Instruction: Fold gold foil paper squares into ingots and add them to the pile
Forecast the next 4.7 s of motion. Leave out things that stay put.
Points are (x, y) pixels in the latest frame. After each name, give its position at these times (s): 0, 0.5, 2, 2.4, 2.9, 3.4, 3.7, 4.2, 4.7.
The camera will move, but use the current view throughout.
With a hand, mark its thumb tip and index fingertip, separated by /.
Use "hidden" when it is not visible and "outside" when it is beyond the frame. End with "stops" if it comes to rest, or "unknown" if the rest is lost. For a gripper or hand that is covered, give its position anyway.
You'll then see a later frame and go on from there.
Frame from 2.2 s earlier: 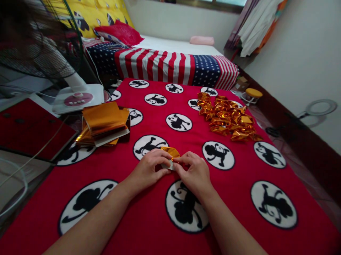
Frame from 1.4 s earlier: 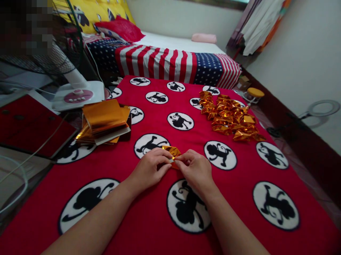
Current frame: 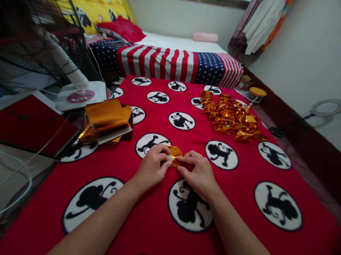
left hand: (171, 161)/(172, 164) (171, 161)/(172, 166) (168, 160)/(167, 166) (167, 160)/(166, 165) (168, 160)/(170, 160) (169, 160)/(177, 159) stops
right hand: (179, 165)/(176, 158) (179, 165)/(176, 158) (177, 166)/(175, 158) (176, 166)/(175, 158) (177, 166)/(175, 158) (179, 165)/(175, 158) (180, 162)/(176, 158) (180, 165)/(178, 161) (178, 168)/(176, 168)

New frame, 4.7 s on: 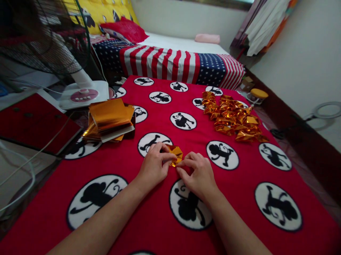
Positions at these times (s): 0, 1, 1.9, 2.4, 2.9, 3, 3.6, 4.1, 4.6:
left hand: (170, 158)/(177, 158) (173, 160)/(177, 158) (175, 166)/(176, 161) (174, 161)/(177, 161) (174, 161)/(175, 162) (174, 161)/(174, 163) (165, 152)/(169, 149) (163, 155)/(171, 154) (165, 157)/(175, 154)
right hand: (179, 167)/(177, 167) (177, 169)/(178, 168) (179, 162)/(182, 166) (177, 164)/(179, 163) (178, 163)/(180, 166) (179, 163)/(180, 166) (188, 159)/(185, 162) (188, 155)/(184, 157) (189, 152)/(185, 156)

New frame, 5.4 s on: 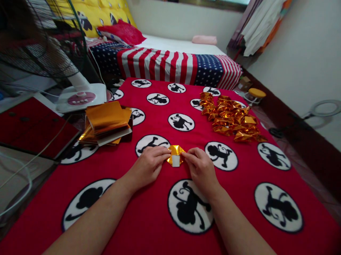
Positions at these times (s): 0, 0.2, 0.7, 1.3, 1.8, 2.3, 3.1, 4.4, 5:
left hand: (163, 161)/(175, 156) (162, 161)/(174, 156) (165, 163)/(175, 156) (166, 162)/(174, 158) (165, 162)/(170, 164) (170, 161)/(171, 162) (176, 161)/(171, 166) (178, 162)/(172, 165) (178, 163)/(177, 153)

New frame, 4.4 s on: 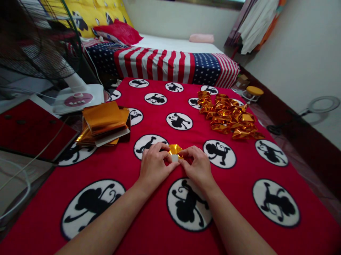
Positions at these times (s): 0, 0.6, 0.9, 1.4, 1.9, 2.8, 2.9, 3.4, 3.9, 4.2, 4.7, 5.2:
left hand: (176, 161)/(170, 164) (177, 162)/(175, 152) (178, 162)/(178, 154) (177, 162)/(178, 154) (177, 162)/(178, 155) (168, 158)/(173, 157) (168, 158)/(171, 157) (161, 160)/(170, 156) (163, 161)/(170, 157) (163, 161)/(170, 159) (167, 160)/(171, 153) (168, 152)/(170, 150)
right hand: (181, 159)/(180, 155) (182, 156)/(183, 151) (182, 156)/(183, 152) (188, 151)/(183, 151) (187, 154)/(186, 153) (183, 155)/(181, 156) (182, 155)/(181, 156) (185, 160)/(178, 158) (182, 160)/(178, 158) (181, 159)/(179, 161) (182, 157)/(179, 157) (182, 152)/(182, 154)

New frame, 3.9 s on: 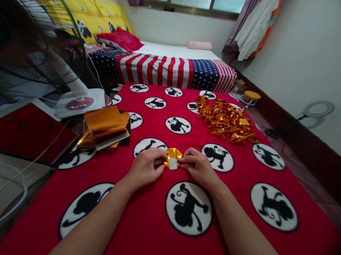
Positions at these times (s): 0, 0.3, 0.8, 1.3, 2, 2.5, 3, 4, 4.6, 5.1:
partly folded gold foil paper ingot: (173, 158) (173, 158) (173, 156) (173, 153) (172, 153) (172, 152) (172, 153) (170, 152) (170, 150) (171, 149)
left hand: (162, 164)/(168, 161) (162, 165)/(169, 162) (166, 163)/(170, 156) (167, 156)/(169, 154) (165, 153)/(166, 154) (165, 153)/(163, 157) stops
right hand: (181, 164)/(176, 161) (180, 163)/(178, 164) (181, 160)/(177, 161) (181, 156)/(181, 157) (180, 153)/(180, 155) (179, 154)/(179, 155) (179, 155)/(180, 155) (178, 152)/(179, 152) (178, 149)/(179, 153) (180, 150)/(181, 152)

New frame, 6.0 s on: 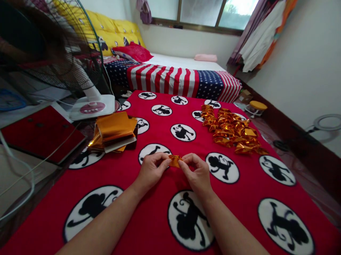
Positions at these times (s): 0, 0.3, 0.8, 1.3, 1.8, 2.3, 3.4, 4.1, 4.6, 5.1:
partly folded gold foil paper ingot: (174, 161) (174, 161) (173, 162) (173, 163) (173, 164) (175, 168) (172, 162) (168, 163) (171, 157) (176, 165)
left hand: (171, 160)/(171, 163) (171, 160)/(171, 162) (170, 158)/(168, 153) (175, 163)/(176, 158) (174, 163)/(175, 161) (176, 167)/(176, 167) (170, 159)/(170, 160) (170, 159)/(170, 159) (171, 158)/(169, 155) (176, 166)/(176, 164)
right hand: (181, 161)/(183, 166) (180, 161)/(182, 165) (179, 161)/(183, 166) (181, 162)/(186, 159) (178, 163)/(177, 163) (179, 165)/(180, 170) (177, 163)/(177, 171) (176, 166)/(178, 176) (180, 162)/(183, 173) (178, 163)/(176, 163)

